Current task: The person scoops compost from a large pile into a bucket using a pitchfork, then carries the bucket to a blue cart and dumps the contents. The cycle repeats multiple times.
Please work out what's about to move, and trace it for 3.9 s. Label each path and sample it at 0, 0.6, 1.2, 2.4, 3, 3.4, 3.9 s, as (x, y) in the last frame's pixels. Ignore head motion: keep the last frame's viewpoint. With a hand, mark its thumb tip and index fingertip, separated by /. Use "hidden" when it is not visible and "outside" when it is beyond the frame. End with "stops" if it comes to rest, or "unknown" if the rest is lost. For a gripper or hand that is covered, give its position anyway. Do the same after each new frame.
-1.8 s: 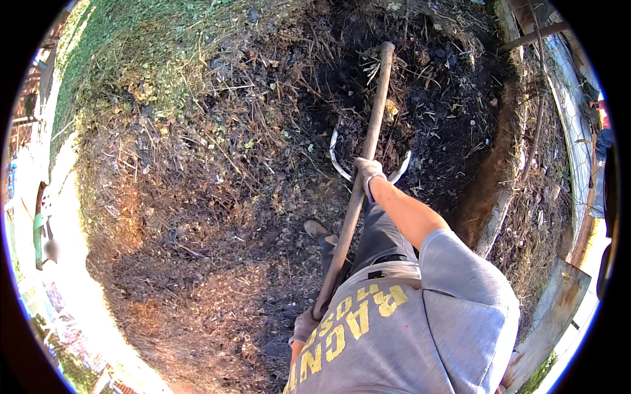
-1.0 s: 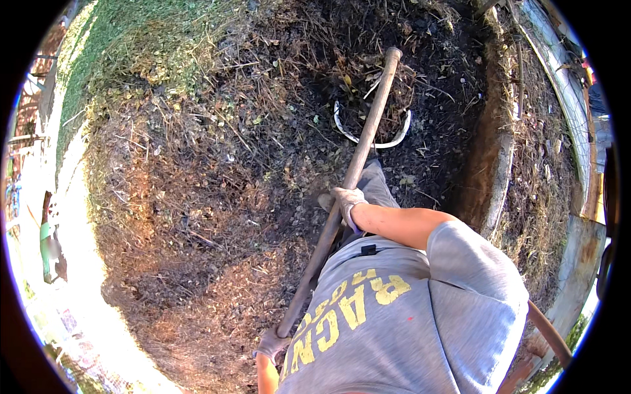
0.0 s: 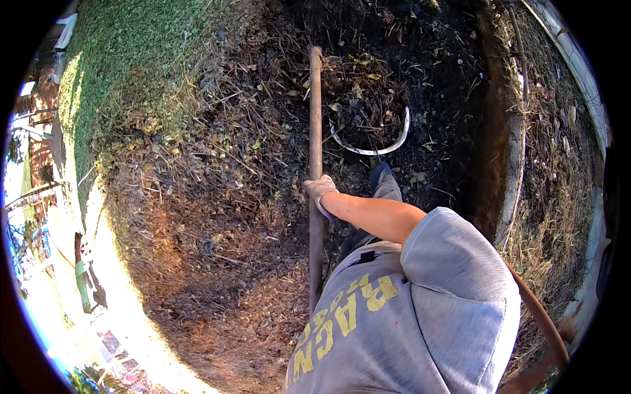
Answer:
long wooden-handled pitchfork: (315, 163) (345, 164) (328, 147) (207, 180) stops
left hand: (316, 328)/(311, 323) (315, 343)/(313, 338) (329, 329)/(324, 324) (288, 243)/(293, 245) (322, 123)/(322, 127) (328, 122)/(326, 124) (323, 139)/(318, 139)
right hand: (306, 184)/(316, 186) (320, 201)/(328, 203) (303, 208)/(309, 207) (430, 166)/(430, 167) (417, 119)/(414, 126) (420, 116)/(417, 126) (415, 113)/(412, 120)

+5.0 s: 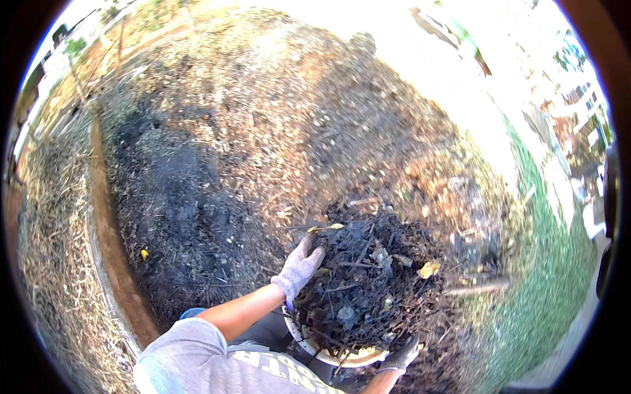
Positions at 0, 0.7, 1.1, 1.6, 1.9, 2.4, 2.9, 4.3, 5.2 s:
white plastic scoop bucket: (357, 295) (247, 109) (204, 67) (199, 36) (200, 22) (226, 0) outside outside outside
left hand: (321, 247)/(315, 231) (201, 94)/(196, 99) (167, 62)/(165, 67) (171, 34)/(171, 36) (176, 21)/(177, 22) outside outside outside outside
right hand: (420, 330)/(410, 334) (309, 99)/(307, 107) (246, 55)/(245, 60) (228, 28)/(228, 32) (225, 17)/(224, 20) outside/(246, 2) outside outside outside

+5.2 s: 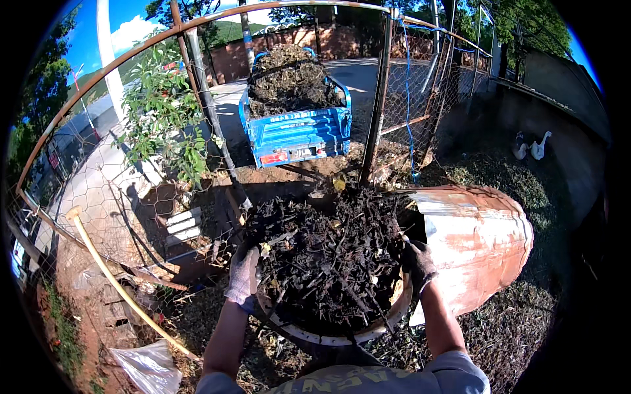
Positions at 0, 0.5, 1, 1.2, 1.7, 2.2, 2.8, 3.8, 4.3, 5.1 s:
white plastic scoop bucket: (333, 274) (329, 156) (323, 117) (314, 107) (288, 59) (286, 73) (293, 85) (292, 75) (292, 74) (315, 95)
left hand: (250, 249)/(253, 240) (280, 135)/(279, 132) (289, 102)/(284, 101) (283, 92)/(280, 92) (260, 49)/(260, 48) (261, 62)/(262, 62) (266, 75)/(266, 74) (264, 66)/(264, 66) (267, 67)/(269, 66) (289, 84)/(291, 81)
right hand: (406, 237)/(402, 248) (380, 141)/(378, 141) (361, 108)/(361, 111) (349, 100)/(348, 103) (312, 47)/(313, 49) (309, 60)/(308, 62) (317, 75)/(316, 76) (319, 57)/(318, 60) (318, 59)/(317, 61) (351, 93)/(348, 94)

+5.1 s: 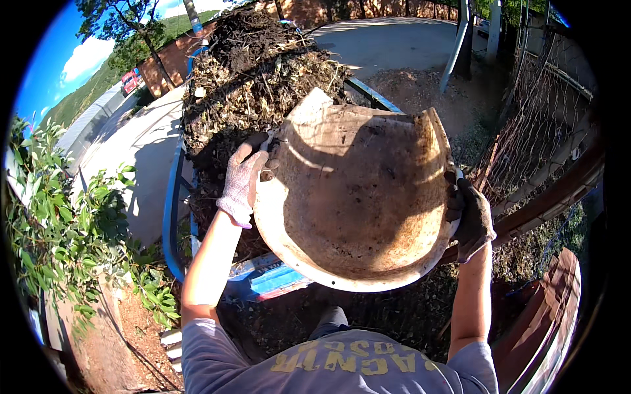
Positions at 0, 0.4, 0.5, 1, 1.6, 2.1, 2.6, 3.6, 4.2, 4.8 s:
white plastic scoop bucket: (357, 195) (421, 253) (425, 268) (400, 305) (411, 382) outside outside outside hidden hidden
left hand: (261, 154)/(264, 139) (350, 214)/(350, 197) (361, 231)/(363, 214) (369, 260)/(373, 256) (396, 313)/(398, 314) (445, 363)/(453, 356) outside/(442, 389) unknown
right hand: (461, 180)/(448, 176) (496, 273)/(489, 266) (494, 288)/(487, 282) (447, 326)/(443, 326) outside outside outside outside unknown

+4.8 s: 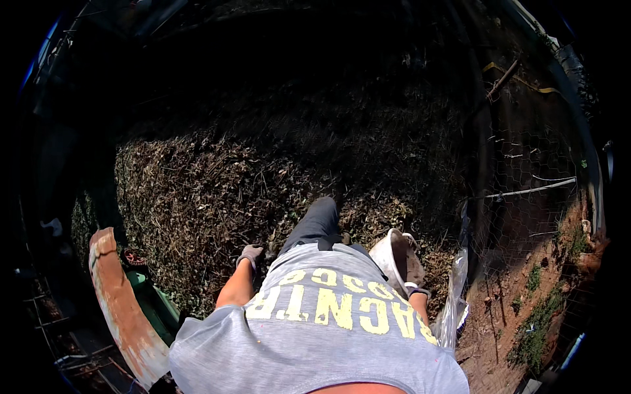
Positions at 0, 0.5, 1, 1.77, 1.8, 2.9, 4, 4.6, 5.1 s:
white plastic scoop bucket: (398, 261) (436, 214) (423, 145) (400, 79) (397, 77) (322, 36) (209, 37) (193, 40) (178, 56)
left hand: (263, 247)/(262, 245) (319, 136)/(316, 135) (345, 147)/(341, 149) (336, 87)/(333, 90) (333, 87)/(330, 90) (266, 46)/(263, 47) (206, 64)/(206, 67) (199, 65)/(199, 67) (200, 66)/(201, 67)
right hand: (409, 285)/(419, 284) (444, 219)/(453, 219) (449, 148)/(454, 145) (402, 68)/(404, 64) (398, 65)/(401, 62) (329, 29)/(331, 28) (214, 23)/(215, 23) (192, 33)/(193, 33) (176, 47)/(176, 47)

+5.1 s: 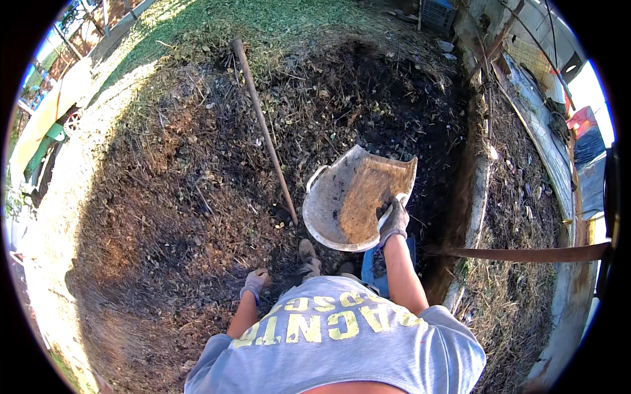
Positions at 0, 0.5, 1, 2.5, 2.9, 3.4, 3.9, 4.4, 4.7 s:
long wooden-handled pitchfork: (263, 126) (263, 126) (263, 126) (276, 132) (245, 119) (236, 95) (260, 77) (303, 119) (273, 63)
white plastic scoop bucket: (357, 199) (378, 202) (400, 231) (321, 227) (316, 215) stops
left hand: (266, 271)/(269, 271) (268, 258)/(270, 257) (267, 240)/(270, 241) (278, 170)/(272, 169) (249, 183)/(243, 184) (290, 254)/(284, 252) (300, 240)/(294, 240) (318, 298)/(313, 303) (309, 263)/(301, 265)
right hand: (394, 197)/(393, 197) (419, 193)/(417, 192) (450, 226)/(445, 224) (357, 216)/(354, 218) (327, 198)/(332, 195) (256, 138)/(257, 144) (283, 108)/(286, 112) (313, 195)/(315, 199) (289, 119)/(292, 121)

